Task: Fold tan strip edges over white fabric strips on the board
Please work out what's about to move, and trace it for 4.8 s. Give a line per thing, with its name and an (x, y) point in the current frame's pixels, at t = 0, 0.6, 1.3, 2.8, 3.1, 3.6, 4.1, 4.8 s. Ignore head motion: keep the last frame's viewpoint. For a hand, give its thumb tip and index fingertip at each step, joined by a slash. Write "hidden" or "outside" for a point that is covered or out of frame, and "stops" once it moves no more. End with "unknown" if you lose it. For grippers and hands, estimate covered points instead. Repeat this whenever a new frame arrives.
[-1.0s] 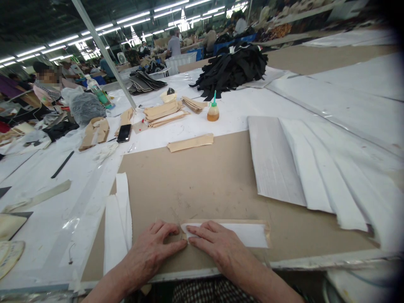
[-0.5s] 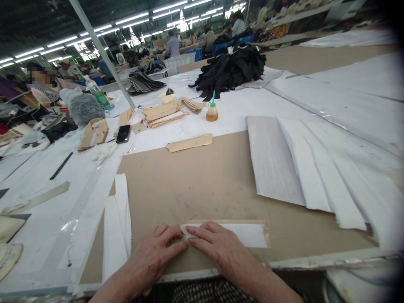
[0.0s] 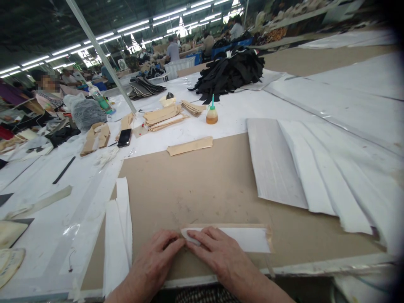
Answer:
left hand: (172, 251)/(186, 244) (175, 249)/(186, 238) (180, 244)/(186, 242) (176, 236)/(180, 235) (175, 239)/(183, 232) (176, 242)/(182, 232) (176, 243)/(183, 233) (174, 238)/(181, 232)
right hand: (197, 258)/(186, 242) (198, 259)/(186, 244) (197, 256)/(184, 232) (192, 259)/(186, 234) (192, 257)/(185, 233) (192, 258)/(185, 233) (192, 257)/(185, 234) (202, 248)/(187, 240)

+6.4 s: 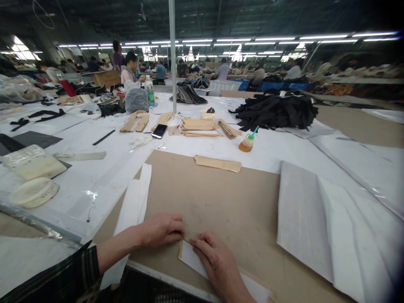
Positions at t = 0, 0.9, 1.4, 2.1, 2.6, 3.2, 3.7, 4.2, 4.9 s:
tan strip with white fabric lining: (222, 273) (219, 275) (232, 283) (231, 283) (236, 288) (228, 284) (226, 283) (232, 287) (233, 291)
left hand: (181, 236)/(183, 242) (186, 256)/(191, 252) (189, 264)/(206, 252) (236, 297)/(253, 285) (228, 280)/(240, 276) (254, 291)/(257, 295) outside/(255, 291) outside outside
right hand: (199, 247)/(190, 243) (223, 281)/(212, 260) outside/(245, 280) outside/(258, 292) outside/(265, 289) outside outside outside/(279, 301) outside

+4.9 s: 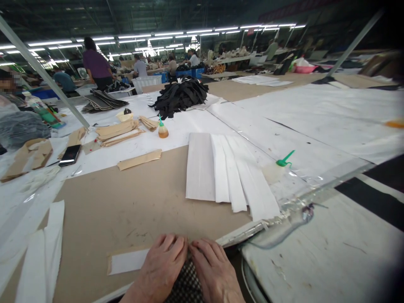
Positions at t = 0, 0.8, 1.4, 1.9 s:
tan strip with white fabric lining: (149, 260) (144, 284) outside outside
left hand: (179, 256)/(188, 242) (179, 266)/(183, 269) unknown
right hand: (201, 259)/(189, 247) (198, 260)/(189, 254) outside outside

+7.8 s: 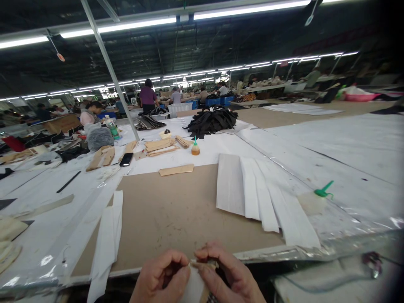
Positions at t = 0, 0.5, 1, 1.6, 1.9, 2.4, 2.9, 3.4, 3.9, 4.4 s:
tan strip with white fabric lining: (194, 287) (197, 290) (198, 290) (196, 292) (197, 298) (194, 299) outside (193, 287) (188, 251) (181, 245)
right hand: (202, 266)/(198, 263) (200, 271)/(195, 266) (199, 264)/(202, 277) (198, 269)/(201, 285) (198, 274)/(201, 289) (201, 277)/(199, 284) (196, 272)/(200, 286) (199, 277)/(197, 269) (192, 236)/(197, 240) (190, 237)/(182, 227)

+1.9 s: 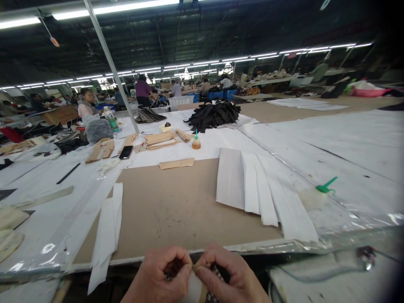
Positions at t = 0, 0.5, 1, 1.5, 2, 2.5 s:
tan strip with white fabric lining: (195, 289) (192, 290) (196, 294) (192, 278) (187, 243) (180, 237)
left hand: (191, 270)/(188, 277) (192, 271)/(186, 275) (197, 272)/(187, 281) (188, 260)/(184, 264) (186, 228)/(180, 229) (173, 221)/(175, 220)
right hand: (197, 266)/(199, 280) (200, 269)/(198, 276) (196, 264)/(199, 277) (199, 269)/(196, 261) (192, 229)/(196, 232) (189, 229)/(181, 220)

